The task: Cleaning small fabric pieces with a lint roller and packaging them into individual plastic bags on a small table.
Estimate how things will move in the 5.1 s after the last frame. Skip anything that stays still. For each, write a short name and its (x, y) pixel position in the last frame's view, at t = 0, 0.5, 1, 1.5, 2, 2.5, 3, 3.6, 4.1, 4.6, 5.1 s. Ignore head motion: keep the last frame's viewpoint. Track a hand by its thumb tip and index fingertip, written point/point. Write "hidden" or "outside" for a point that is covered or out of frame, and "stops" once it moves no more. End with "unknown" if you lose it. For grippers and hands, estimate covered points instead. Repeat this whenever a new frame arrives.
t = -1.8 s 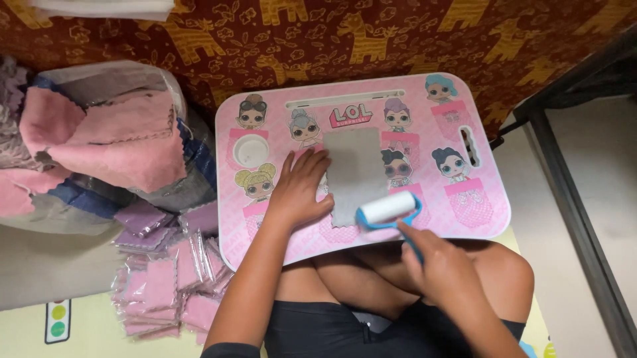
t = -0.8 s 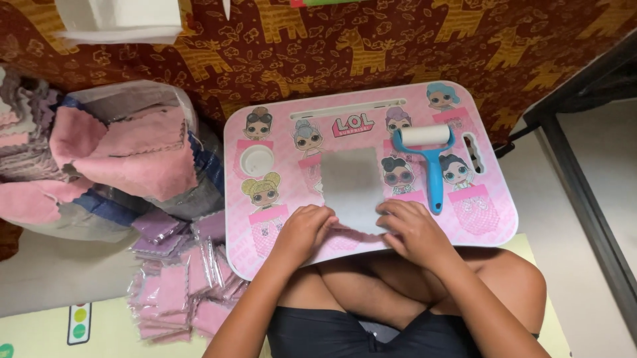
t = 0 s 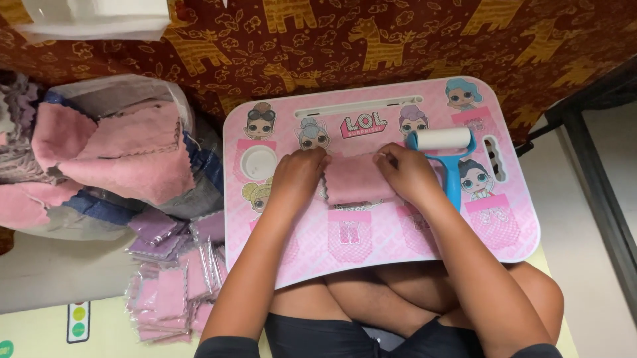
blue-handled lint roller: (447, 155) (448, 154) (381, 176) (397, 206) (414, 161) (372, 184) (395, 216) (398, 217) (386, 162) (432, 144) (432, 147)
left hand: (327, 161)/(325, 164) (331, 171)/(343, 169) (328, 171)/(348, 167) (333, 166)/(348, 161) (326, 168)/(340, 160) (327, 174)/(340, 160) (330, 188)/(339, 152) (327, 183)/(338, 148) (340, 204)/(340, 163) (345, 216)/(345, 190) (348, 225)/(344, 196)
right hand: (380, 162)/(378, 158) (394, 169)/(401, 155) (389, 212)/(380, 185) (404, 245)/(400, 212) (419, 195)/(420, 164) (378, 218)/(370, 189) (403, 250)/(397, 217) (406, 250)/(401, 218) (390, 191)/(387, 162) (432, 174)/(434, 150) (385, 199)/(376, 188)

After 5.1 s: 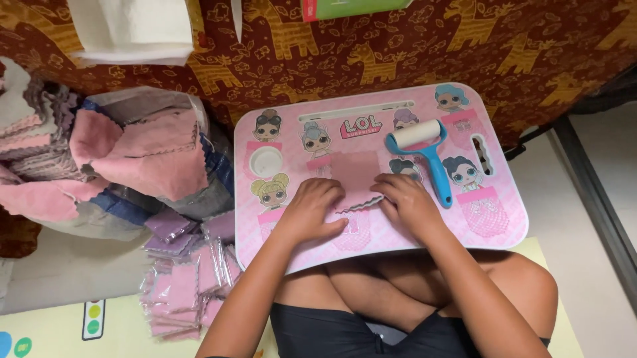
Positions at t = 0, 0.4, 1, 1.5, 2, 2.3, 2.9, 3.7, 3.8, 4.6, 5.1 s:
blue-handled lint roller: (424, 149) (424, 149) (424, 149) (414, 147) (369, 163) (368, 166) (389, 208) (386, 205) (391, 207) (429, 179) (401, 181)
pink and grey cloth: (356, 180) (356, 169) (350, 168) (356, 176) (356, 182) (356, 184) (359, 172) (360, 172) (359, 172) (357, 143) (359, 167)
left hand: (346, 224)/(343, 197) (339, 183)/(340, 175) (332, 165)/(334, 149) (353, 200)/(348, 185) (351, 203)/(348, 192) (348, 201)/(346, 195) (338, 180)/(348, 164) (343, 178)/(351, 165) (345, 176)/(349, 164) (354, 154)/(367, 140) (356, 209)/(362, 197)
right hand: (381, 200)/(372, 190) (382, 179)/(378, 174) (370, 162)/(375, 157) (418, 168)/(419, 143) (372, 185)/(363, 164) (372, 191)/(365, 166) (396, 234)/(391, 205) (391, 228)/(385, 203) (399, 231)/(391, 206) (436, 206)/(440, 180) (408, 207)/(400, 178)

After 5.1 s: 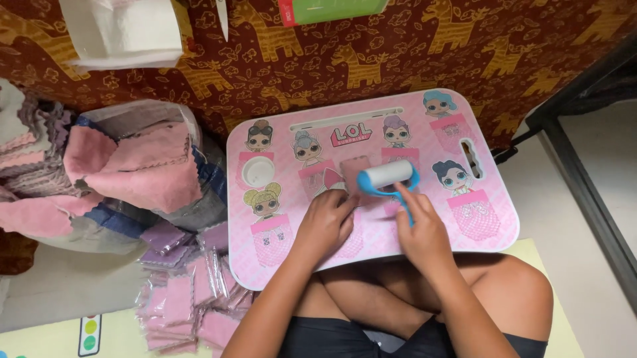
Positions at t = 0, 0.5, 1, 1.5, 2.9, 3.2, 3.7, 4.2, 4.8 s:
blue-handled lint roller: (394, 187) (384, 204) (382, 198) (379, 192) outside outside (342, 4) stops
pink and grey cloth: (353, 173) (354, 175) (355, 176) (353, 172) (356, 198) (359, 197) (352, 191) (349, 191) (359, 184)
left hand: (351, 215)/(357, 203) (340, 210)/(351, 191) (349, 220)/(352, 219) (348, 217)/(354, 214) (334, 229)/(346, 207) (336, 227)/(350, 206) (331, 221)/(343, 200) (328, 221)/(340, 200) (249, 185)/(259, 178)
right hand: (401, 213)/(393, 184) (391, 229)/(383, 205) (388, 219)/(383, 197) (386, 215)/(378, 193) outside (338, 13)/(313, 5) (141, 72)/(139, 64) (118, 61)/(130, 65) (313, 225)/(300, 219)

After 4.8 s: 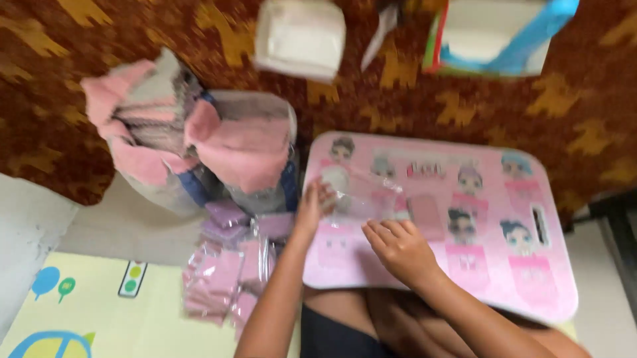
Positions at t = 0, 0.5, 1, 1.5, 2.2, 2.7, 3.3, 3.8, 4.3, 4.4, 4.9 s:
pink and grey cloth: (425, 216) (425, 216) (425, 216) (425, 216) (425, 216) (425, 216) (425, 216) (425, 209) (450, 217) (469, 213) (446, 223)
small clear plastic bag: (362, 196) (366, 228) (363, 233) (360, 233) (377, 231) (382, 239) (388, 227) (389, 226) (401, 229) (405, 229) (404, 235)
left hand: (312, 183)/(319, 179) (359, 222)/(361, 204) (359, 221)/(350, 193) (350, 214)/(351, 194) (376, 252)/(384, 243) (376, 252)/(379, 245) (373, 252)/(379, 241) (373, 244)/(384, 234) (385, 236)/(390, 230) (392, 235)/(395, 229) (395, 235)/(401, 230)
right hand: (374, 235)/(364, 227) (375, 233)/(375, 212) (375, 238)/(375, 213) (379, 228)/(387, 192) (402, 230)/(389, 224) (389, 242)/(389, 232) (391, 243)/(389, 231) (420, 222)/(445, 209) (450, 226)/(469, 206) (468, 219)/(505, 197) (437, 216)/(465, 182)

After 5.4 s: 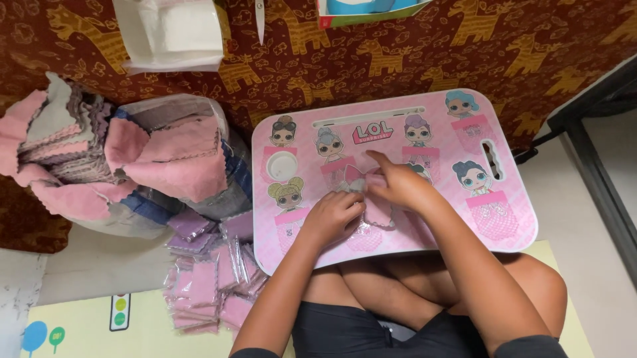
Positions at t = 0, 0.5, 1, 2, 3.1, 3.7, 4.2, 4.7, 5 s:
pink and grey cloth: (379, 202) (379, 208) (370, 202) (359, 194) (376, 208) (386, 211) (376, 215) (376, 216) (373, 223)
small clear plastic bag: (358, 211) (356, 208) (345, 218) (365, 208) (377, 213) (385, 202) (377, 207) (376, 205) (374, 211)
left hand: (358, 212)/(361, 209) (358, 211)/(361, 209) (359, 214)/(356, 181) (365, 208)/(365, 200) (382, 210)/(379, 202) (371, 192)/(374, 189) (367, 200)/(366, 193) (362, 200)/(360, 193) (362, 203)/(358, 197)
right hand: (369, 190)/(367, 154) (379, 192)/(378, 158) (376, 191)/(375, 154) (369, 196)/(365, 166) (392, 211)/(380, 186) (404, 199)/(410, 164) (397, 202)/(397, 181) (403, 197)/(397, 193) (401, 198)/(395, 192)

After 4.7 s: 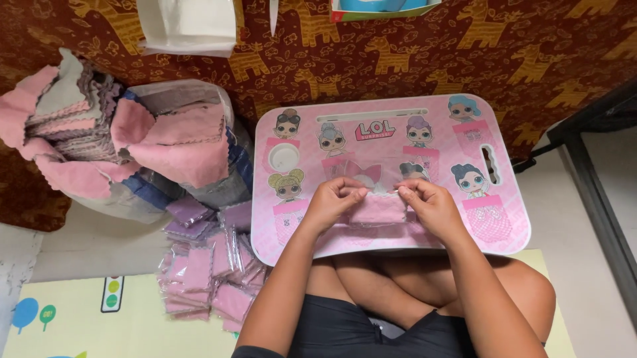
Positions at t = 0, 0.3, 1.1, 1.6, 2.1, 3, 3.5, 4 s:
pink and grey cloth: (376, 209) (372, 215) (374, 223) (370, 215) (375, 199) (361, 234) (240, 321) (239, 300)
small clear plastic bag: (376, 199) (374, 204) (374, 216) (371, 214) (377, 198) (361, 232) (240, 319) (239, 299)
left hand: (363, 193)/(361, 187) (362, 196)/(359, 191) (351, 207)/(359, 200) (352, 214)/(356, 200) (336, 187)/(346, 201) (331, 239)/(333, 229) (221, 330)/(223, 312) (225, 314)/(218, 312)
right hand: (403, 192)/(397, 188) (401, 193)/(396, 187) (398, 210)/(389, 200) (415, 213)/(400, 218) (393, 207)/(392, 184) (394, 214)/(388, 196) (388, 206)/(383, 191) (388, 204)/(385, 190)

